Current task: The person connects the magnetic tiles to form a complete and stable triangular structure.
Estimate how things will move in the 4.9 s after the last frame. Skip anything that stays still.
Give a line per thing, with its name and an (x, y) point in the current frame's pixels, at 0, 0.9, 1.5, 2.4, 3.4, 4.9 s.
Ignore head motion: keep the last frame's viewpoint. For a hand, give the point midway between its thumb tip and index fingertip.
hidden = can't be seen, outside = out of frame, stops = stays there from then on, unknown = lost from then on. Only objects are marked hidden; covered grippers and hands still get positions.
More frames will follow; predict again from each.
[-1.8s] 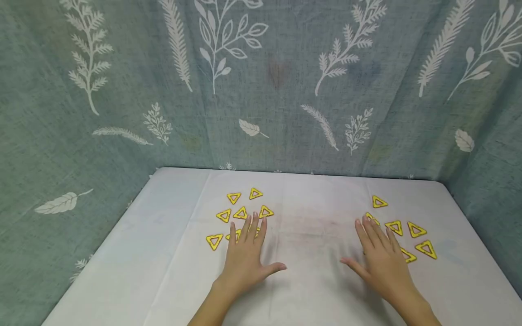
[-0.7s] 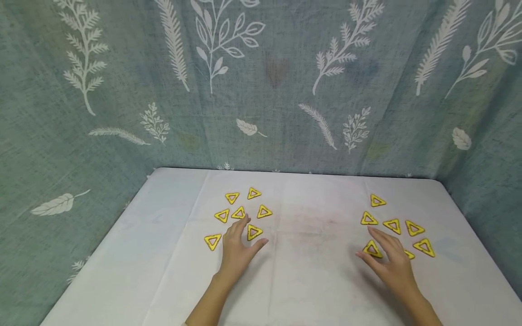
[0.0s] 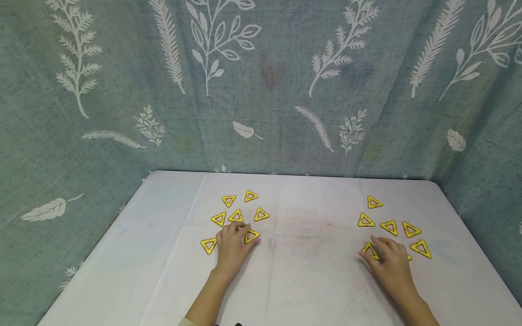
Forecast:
yellow and red triangular magnetic tile: (251, 236) (255, 237) (264, 239) (277, 241) (291, 245) (303, 248)
yellow and red triangular magnetic tile: (370, 251) (368, 250) (366, 251) (349, 248) (330, 248) (316, 249)
left hand: (246, 232) (247, 234) (257, 236) (270, 238) (284, 242) (296, 246)
right hand: (353, 246) (354, 249) (352, 249) (334, 246) (316, 246) (302, 247)

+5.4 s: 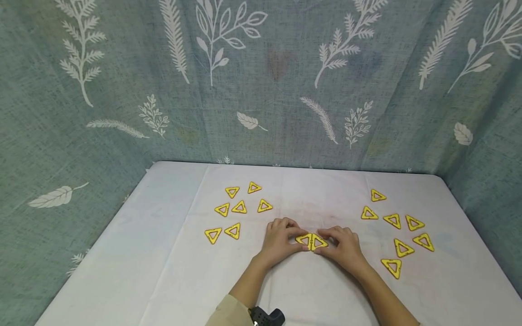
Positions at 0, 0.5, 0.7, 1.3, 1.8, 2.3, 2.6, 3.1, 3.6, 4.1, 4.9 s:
yellow and red triangular magnetic tile: (392, 267) (392, 267) (392, 267) (392, 267) (392, 267) (391, 265) (387, 264) (383, 259) (376, 254) (370, 251) (343, 250)
right hand: (306, 241) (317, 240) (323, 244) (347, 250) (372, 257) (379, 264) (377, 263) (375, 258) (367, 251) (360, 249) (333, 249)

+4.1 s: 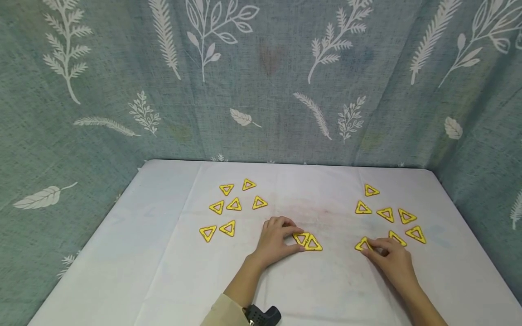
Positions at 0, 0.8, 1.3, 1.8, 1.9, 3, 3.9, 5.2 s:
yellow and red triangular magnetic tile: (365, 245) (337, 245) (329, 247) (324, 250) (324, 249) (323, 246) (317, 237) (318, 236)
right hand: (354, 244) (328, 244) (319, 245) (313, 248) (313, 248) (319, 245) (354, 241) (382, 240)

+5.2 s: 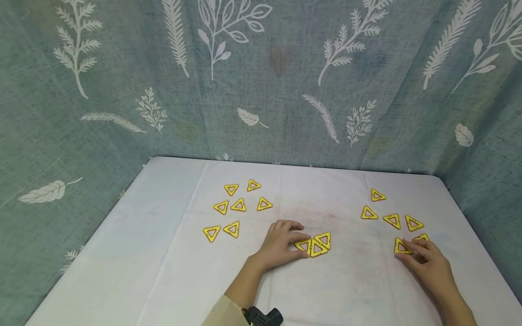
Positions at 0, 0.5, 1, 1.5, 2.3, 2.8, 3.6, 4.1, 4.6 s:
yellow and red triangular magnetic tile: (304, 246) (305, 247) (304, 247) (304, 247) (307, 248) (307, 249) (309, 256) (308, 263) (307, 262)
yellow and red triangular magnetic tile: (324, 240) (323, 240) (321, 236) (320, 234) (318, 233) (317, 231) (315, 236) (312, 240) (310, 239)
yellow and red triangular magnetic tile: (401, 246) (394, 249) (381, 252) (366, 251) (347, 250) (334, 250) (330, 252) stops
right hand: (388, 246) (382, 248) (370, 249) (355, 249) (335, 250) (321, 250) stops

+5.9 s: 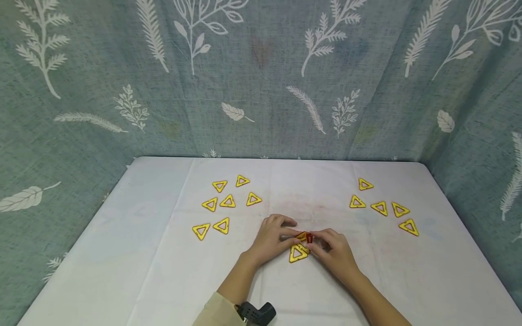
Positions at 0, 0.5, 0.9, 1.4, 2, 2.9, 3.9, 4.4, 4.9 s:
yellow and red triangular magnetic tile: (297, 254) (299, 254) (303, 256) (303, 258) (308, 253) (312, 242) (311, 242) (310, 240) (307, 232)
yellow and red triangular magnetic tile: (310, 239) (311, 238) (308, 237) (306, 240) (305, 237) (301, 234) (304, 238) (303, 236) (299, 230)
right hand: (298, 240) (298, 238) (298, 242) (292, 252) (300, 251) (309, 245) (301, 243) (301, 244) (297, 240)

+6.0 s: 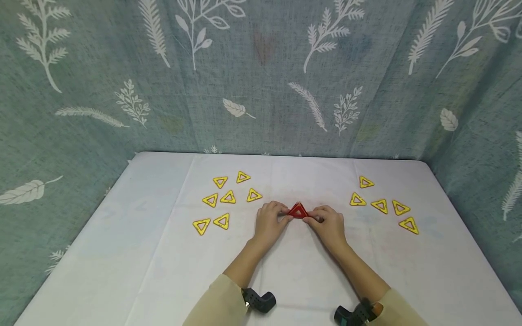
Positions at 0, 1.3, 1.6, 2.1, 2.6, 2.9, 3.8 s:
yellow and red triangular magnetic tile: (302, 209) (302, 179) (304, 176) stops
yellow and red triangular magnetic tile: (298, 214) (299, 183) (300, 179) stops
yellow and red triangular magnetic tile: (298, 212) (299, 181) (300, 177) stops
yellow and red triangular magnetic tile: (295, 208) (297, 178) (298, 175) stops
left hand: (281, 214) (282, 183) (283, 180) (282, 181) (279, 184) (271, 188) (244, 191)
right hand: (296, 217) (296, 183) (297, 181) (298, 179) (302, 185) (313, 189) (346, 196)

